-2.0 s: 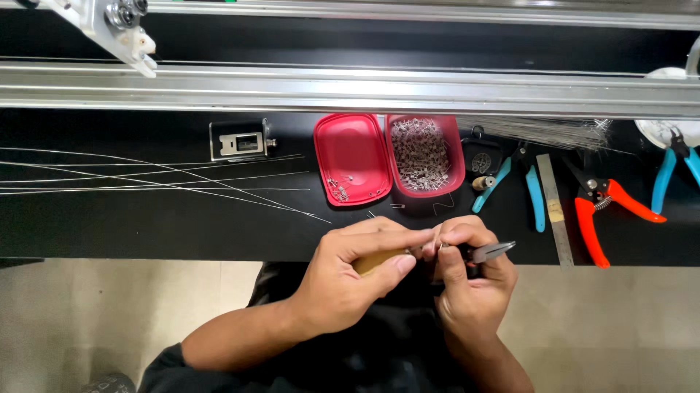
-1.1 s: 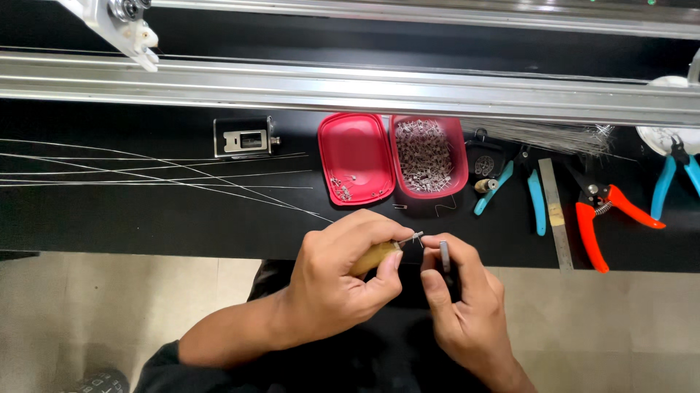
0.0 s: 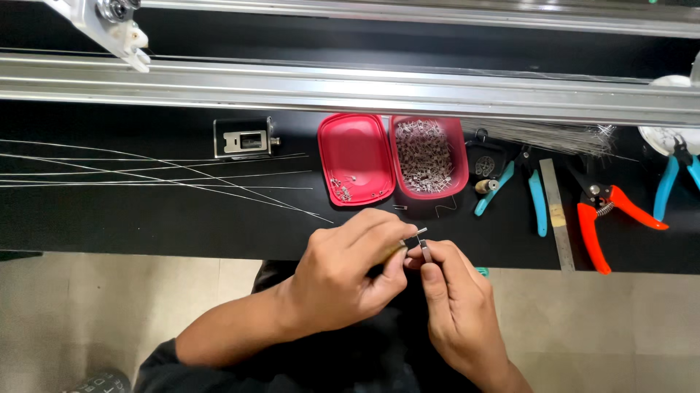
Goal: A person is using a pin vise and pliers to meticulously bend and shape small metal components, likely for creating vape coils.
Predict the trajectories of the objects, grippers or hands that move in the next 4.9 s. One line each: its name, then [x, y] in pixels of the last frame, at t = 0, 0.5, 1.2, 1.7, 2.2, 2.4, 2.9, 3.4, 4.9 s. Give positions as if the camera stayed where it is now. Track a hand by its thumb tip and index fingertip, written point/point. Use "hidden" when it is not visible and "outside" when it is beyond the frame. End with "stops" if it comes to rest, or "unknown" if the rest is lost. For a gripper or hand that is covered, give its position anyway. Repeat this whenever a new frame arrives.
wooden-handled pin vise: [389, 248] [390, 256] [392, 258] [388, 257] [378, 243] [377, 238] [390, 189] [347, 225] [366, 257]
dark flat-nose pliers: [428, 258] [420, 256] [421, 254] [420, 253] [437, 264] [455, 262] [460, 249] [420, 221] [413, 253]
small wire coil: [419, 235] [413, 243] [416, 248] [417, 248] [405, 232] [404, 225] hidden hidden hidden
small wire coil: [400, 206] [400, 206] [400, 206] [400, 206] [400, 206] [400, 206] [402, 208] [403, 209] [395, 237]
left hand: [395, 247]/[409, 230] [402, 254]/[409, 238] [402, 259]/[410, 244] [398, 262]/[410, 246] [399, 244]/[405, 229] [398, 239]/[404, 223] [402, 188]/[424, 145] [368, 223]/[383, 202] [384, 251]/[392, 237]
right hand: [427, 265]/[410, 257] [424, 266]/[412, 257] [423, 264]/[412, 265] [423, 262]/[416, 269] [421, 283]/[425, 239] [440, 271]/[434, 254] [435, 237]/[437, 230] [415, 215]/[419, 212] [415, 266]/[409, 237]

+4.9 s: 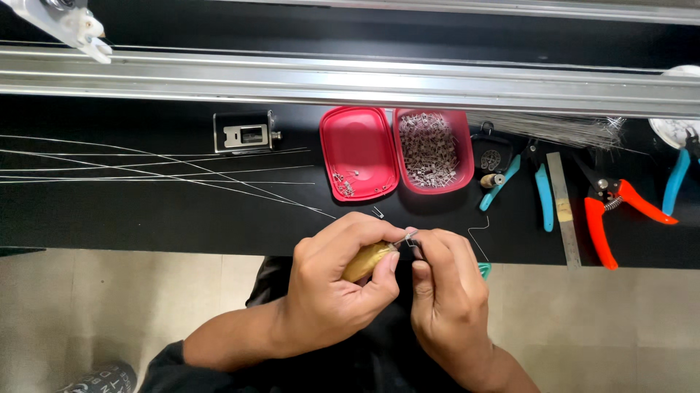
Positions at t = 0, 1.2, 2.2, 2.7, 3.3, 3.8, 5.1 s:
wooden-handled pin vise: [372, 257] [377, 254] [384, 252] [381, 235] [374, 229] [375, 261] [366, 253]
dark flat-nose pliers: [418, 252] [410, 253] [420, 254] [445, 250] [442, 263] [457, 262] [418, 253]
small wire coil: [378, 212] [378, 212] [378, 212] hidden hidden [418, 271] [408, 237]
left hand: [390, 250]/[399, 237] [392, 248]/[398, 236] [400, 253]/[406, 239] [400, 236]/[406, 223] [371, 230]/[370, 228] [412, 271]/[416, 263] [387, 248]/[401, 236]
right hand: [421, 265]/[414, 236] [414, 264]/[402, 249] [423, 261]/[406, 261] [451, 257]/[430, 260] [426, 267]/[424, 266] [418, 277]/[417, 254] [420, 260]/[405, 242]

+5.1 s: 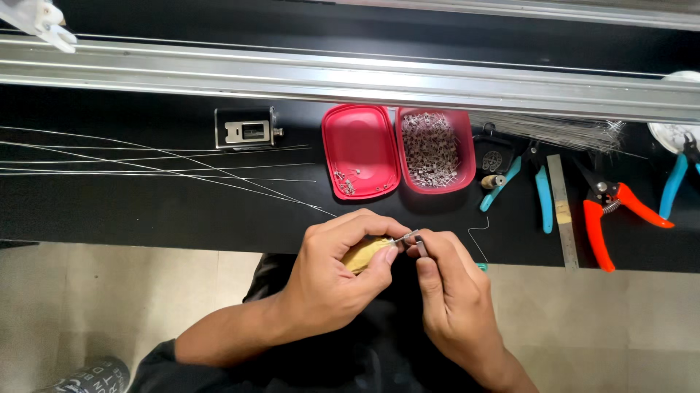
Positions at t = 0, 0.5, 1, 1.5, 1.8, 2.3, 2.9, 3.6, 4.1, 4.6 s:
wooden-handled pin vise: [372, 251] [378, 249] [378, 255] [391, 257] [386, 255] [380, 196] [346, 179] [350, 209] [381, 255] [384, 256]
dark flat-nose pliers: [422, 252] [422, 255] [408, 255] [418, 255] [421, 254] [450, 260] [428, 256] [456, 261] [483, 256] [462, 246]
small wire coil: [413, 236] [408, 235] [402, 244] [415, 250] [417, 246] hidden hidden hidden hidden hidden
small wire coil: hidden hidden hidden hidden hidden hidden hidden [391, 207] [438, 249] [425, 243]
left hand: [393, 246]/[407, 234] [390, 248]/[398, 231] [390, 251]/[400, 241] [403, 257]/[411, 243] [401, 259]/[411, 243] [394, 198]/[426, 175] [352, 184]/[342, 181] [388, 212]/[387, 201] [411, 265]/[417, 233] [403, 257]/[420, 244]
right hand: [424, 259]/[409, 241] [423, 264]/[402, 256] [414, 265]/[401, 255] [421, 263]/[414, 278] [425, 262]/[409, 267] [430, 260]/[432, 268] [400, 256]/[408, 245] [418, 251]/[422, 252] [444, 245]/[443, 244] [424, 249]/[437, 211]

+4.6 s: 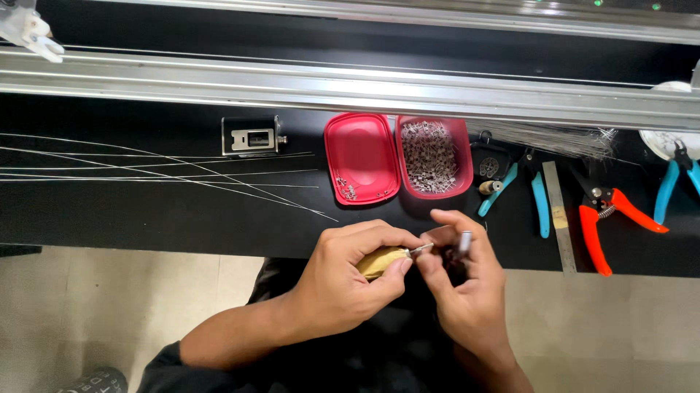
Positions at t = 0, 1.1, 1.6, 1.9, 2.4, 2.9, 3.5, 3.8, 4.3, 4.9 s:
wooden-handled pin vise: [385, 260] [393, 249] [390, 255] [384, 258] [391, 259] [390, 249] [371, 196] [380, 203] stops
dark flat-nose pliers: [462, 251] [419, 251] [416, 256] [413, 256] [419, 254] [422, 248] [471, 258] [466, 256] [455, 252] [451, 253]
small wire coil: [425, 248] [416, 239] [410, 245] [408, 247] [416, 249] [420, 240] hidden hidden hidden hidden
left hand: [404, 261]/[420, 248] [396, 243]/[409, 238] [400, 252]/[404, 241] [398, 254]/[409, 251] [403, 259]/[413, 246] [403, 254]/[414, 241] [375, 202]/[380, 185] [378, 199]/[369, 203] [374, 207]/[368, 205] [379, 212]/[375, 204]
right hand: [424, 254]/[436, 217] [424, 258]/[408, 252] [420, 265]/[407, 257] [417, 263]/[410, 260] [422, 264]/[411, 272] [427, 254]/[412, 268] [446, 281]/[448, 250] [441, 272]/[444, 248] [434, 266]/[433, 248] [431, 264]/[431, 248]

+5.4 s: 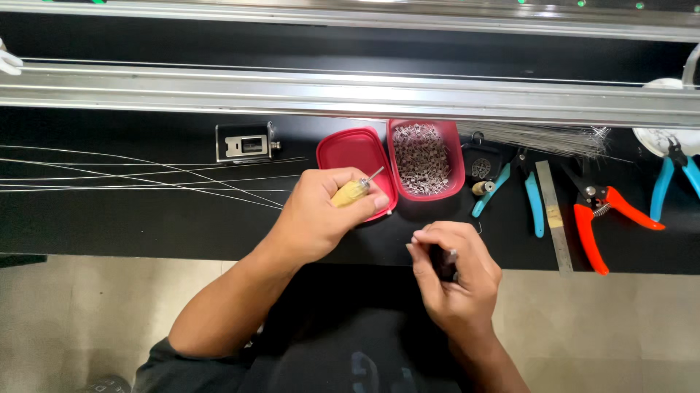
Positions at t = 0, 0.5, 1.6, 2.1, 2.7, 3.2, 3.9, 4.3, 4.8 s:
wooden-handled pin vise: [351, 192] [368, 258] [357, 256] [357, 252] [361, 254] [371, 254] [377, 207] [324, 156] [287, 169]
dark flat-nose pliers: [447, 263] [463, 262] [407, 254] [408, 255] [395, 253] [403, 251] [452, 249] [403, 235] [386, 222]
red plastic lid: [355, 167] [355, 167] [355, 167] [355, 167] [355, 167] [355, 167] [355, 167] [357, 177] [339, 182]
small wire coil: hidden [419, 242] [399, 239] [391, 236] [388, 241] [399, 244] [408, 201] hidden hidden
small pile of wire coils: [333, 195] [333, 195] [333, 195] [333, 195] [333, 195] [333, 195] [346, 206] [349, 208] [341, 217]
left hand: [385, 198]/[374, 210] [394, 264]/[410, 234] [377, 252]/[390, 236] [372, 246]/[383, 233] [374, 248]/[384, 239] [386, 253]/[393, 238] [391, 210]/[407, 195] [326, 158]/[312, 161] [305, 157]/[295, 160]
right hand: [415, 242]/[418, 238] [429, 247]/[429, 248] [411, 267]/[397, 242] [411, 265]/[389, 247] [401, 263]/[389, 250] [407, 261]/[395, 263] [438, 253]/[432, 250] [401, 242]/[394, 210] [392, 231]/[380, 194]

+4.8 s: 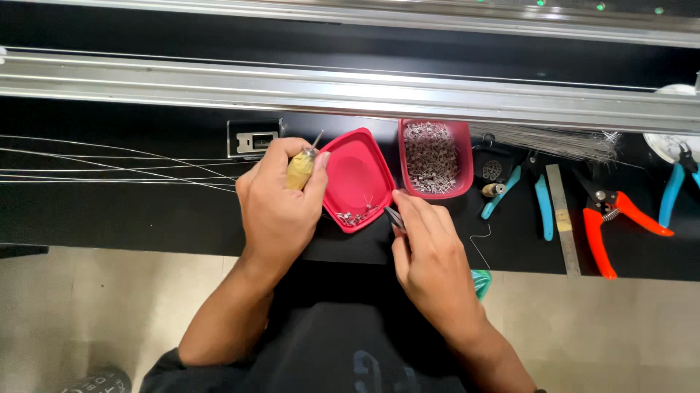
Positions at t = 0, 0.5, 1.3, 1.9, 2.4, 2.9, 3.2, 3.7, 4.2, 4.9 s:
wooden-handled pin vise: [302, 166] [348, 235] [321, 224] [335, 225] [371, 255] [385, 267] [381, 254] [384, 255] stops
dark flat-nose pliers: [398, 222] [428, 235] [366, 208] [443, 253] [448, 287] [468, 268] [431, 252] [418, 253] stops
red plastic lid: [353, 180] [374, 187] [355, 152] [365, 141] stops
small pile of wire coils: [353, 215] [372, 204] stops
left hand: [320, 154]/[310, 157] [344, 219]/[353, 209] [334, 213]/[336, 204] [354, 222]/[354, 216] [392, 263]/[410, 255] [406, 271]/[416, 258] [397, 253]/[411, 240] [396, 254]/[409, 240] [396, 249]/[405, 238] [400, 258]/[410, 244]
right hand: [404, 230]/[393, 193] [426, 234]/[414, 204] [376, 185]/[363, 190] [416, 229]/[415, 229] [412, 256]/[418, 253] [432, 258]/[427, 252] [419, 294]/[415, 223] [423, 264]/[405, 253] [419, 262]/[403, 245] [421, 263]/[415, 280]

